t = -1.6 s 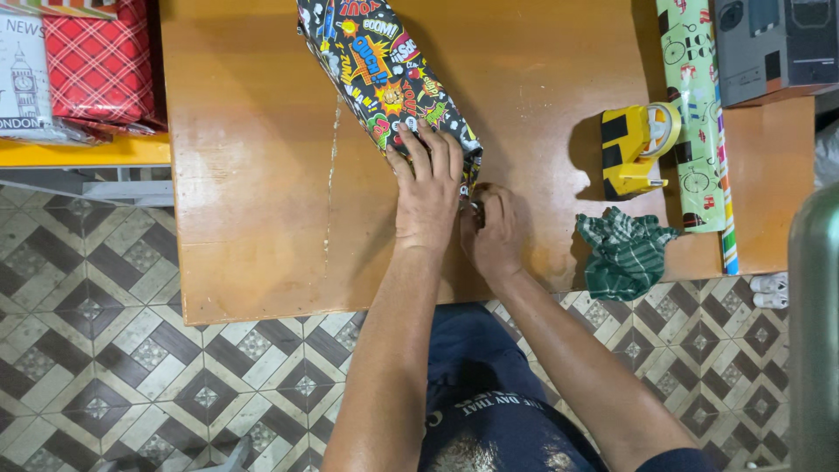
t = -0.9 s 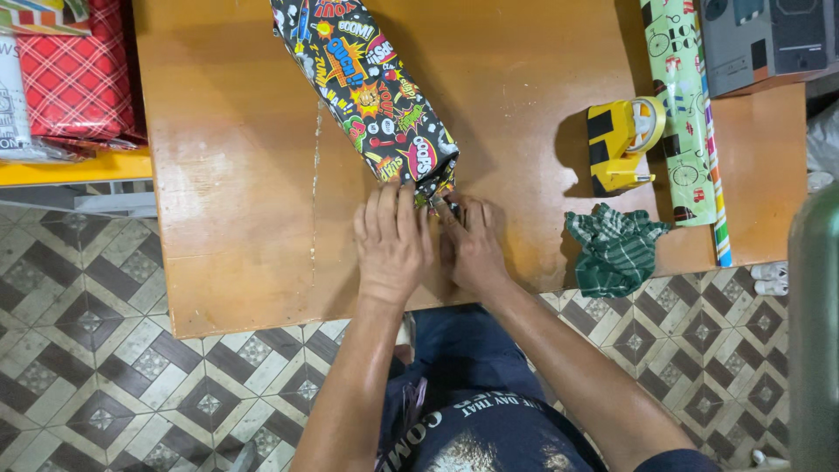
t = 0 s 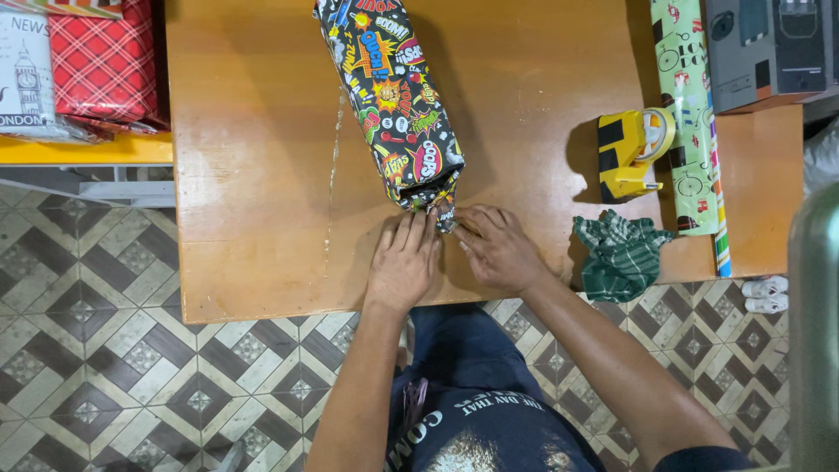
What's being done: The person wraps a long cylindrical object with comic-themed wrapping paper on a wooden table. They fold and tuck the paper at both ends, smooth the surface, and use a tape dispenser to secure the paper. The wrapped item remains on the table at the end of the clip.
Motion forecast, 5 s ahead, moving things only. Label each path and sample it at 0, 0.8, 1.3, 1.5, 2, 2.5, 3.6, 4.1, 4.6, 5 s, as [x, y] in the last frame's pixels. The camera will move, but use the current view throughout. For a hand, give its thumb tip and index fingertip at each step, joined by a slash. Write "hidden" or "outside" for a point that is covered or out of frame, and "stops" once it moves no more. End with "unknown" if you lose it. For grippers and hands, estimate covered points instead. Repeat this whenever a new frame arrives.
long package in comic-print wrapping paper: [391, 97] [393, 100] [397, 107] [415, 126] [454, 113] [427, 165] [405, 158] [397, 157] stops
left hand: [437, 243]/[429, 211] [368, 209]/[390, 161] [401, 217]/[390, 162] [418, 214]/[398, 147] [466, 180]/[417, 80] [459, 233]/[432, 180] [455, 240]/[428, 203] [440, 200]/[413, 206] [412, 187]/[392, 203] [418, 181]/[331, 146]
right hand: [469, 250]/[455, 229] [466, 242]/[448, 224] [467, 240]/[469, 233] [491, 243]/[494, 241] [507, 89]/[504, 85] [512, 193]/[510, 178] [474, 226]/[474, 195] [461, 197]/[469, 195] [454, 173]/[461, 183] [443, 165]/[453, 105]

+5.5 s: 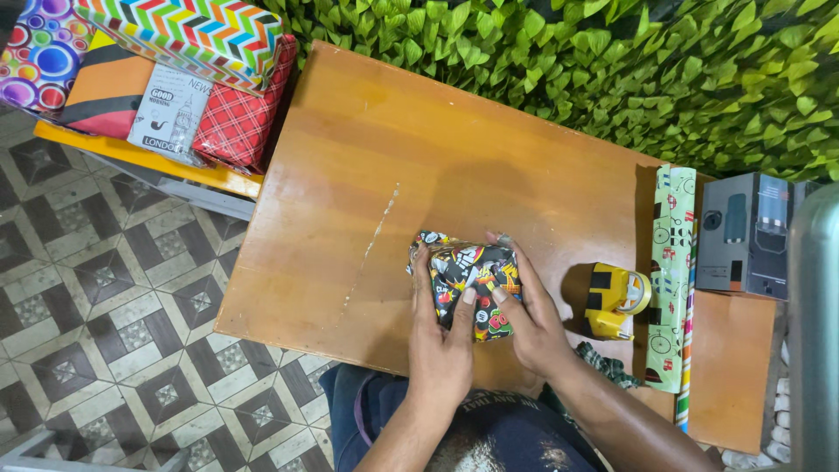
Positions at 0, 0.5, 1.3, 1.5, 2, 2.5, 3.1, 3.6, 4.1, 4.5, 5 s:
long package in comic-print wrapping paper: [467, 281] [462, 277] [471, 282] [472, 282] [469, 275] [469, 276] [470, 276] [473, 277] [474, 279] [447, 206] [443, 226]
left hand: [468, 294]/[419, 251] [450, 275]/[439, 246] [446, 302]/[450, 285] [447, 295]/[451, 274] [480, 302]/[428, 243] [484, 310]/[434, 245] [490, 317]/[433, 240] [488, 311]/[437, 241] [484, 300]/[441, 239] [460, 316]/[476, 287] [451, 312]/[422, 260]
right hand: [498, 291]/[503, 240] [497, 289]/[504, 237] [504, 297]/[511, 251] [505, 297]/[512, 251] [504, 290]/[511, 246] [490, 277]/[497, 248] [495, 298]/[512, 239] [497, 301]/[517, 239] [497, 292]/[507, 241] [489, 303]/[501, 261] [475, 312]/[481, 282]

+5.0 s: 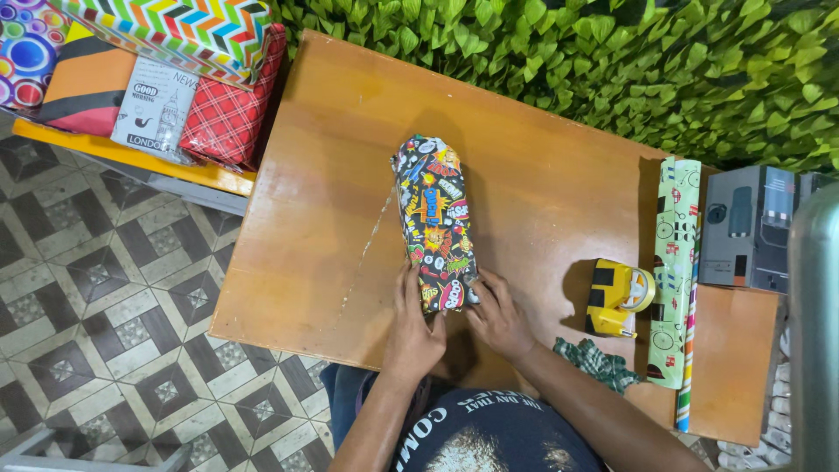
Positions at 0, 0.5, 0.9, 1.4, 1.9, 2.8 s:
long package in comic-print wrapping paper: [435, 223] [429, 235] [418, 231] [474, 292] [469, 289] [461, 272]
left hand: [443, 311]/[413, 258] [414, 328]/[404, 275] [441, 319]/[414, 271] [485, 289]/[447, 273] [477, 301]/[429, 243] [484, 285]/[453, 234]
right hand: [469, 309]/[474, 278] [446, 334]/[451, 306] [462, 310]/[476, 271] [508, 293]/[514, 274] [496, 290]/[506, 268] [500, 299]/[488, 295]

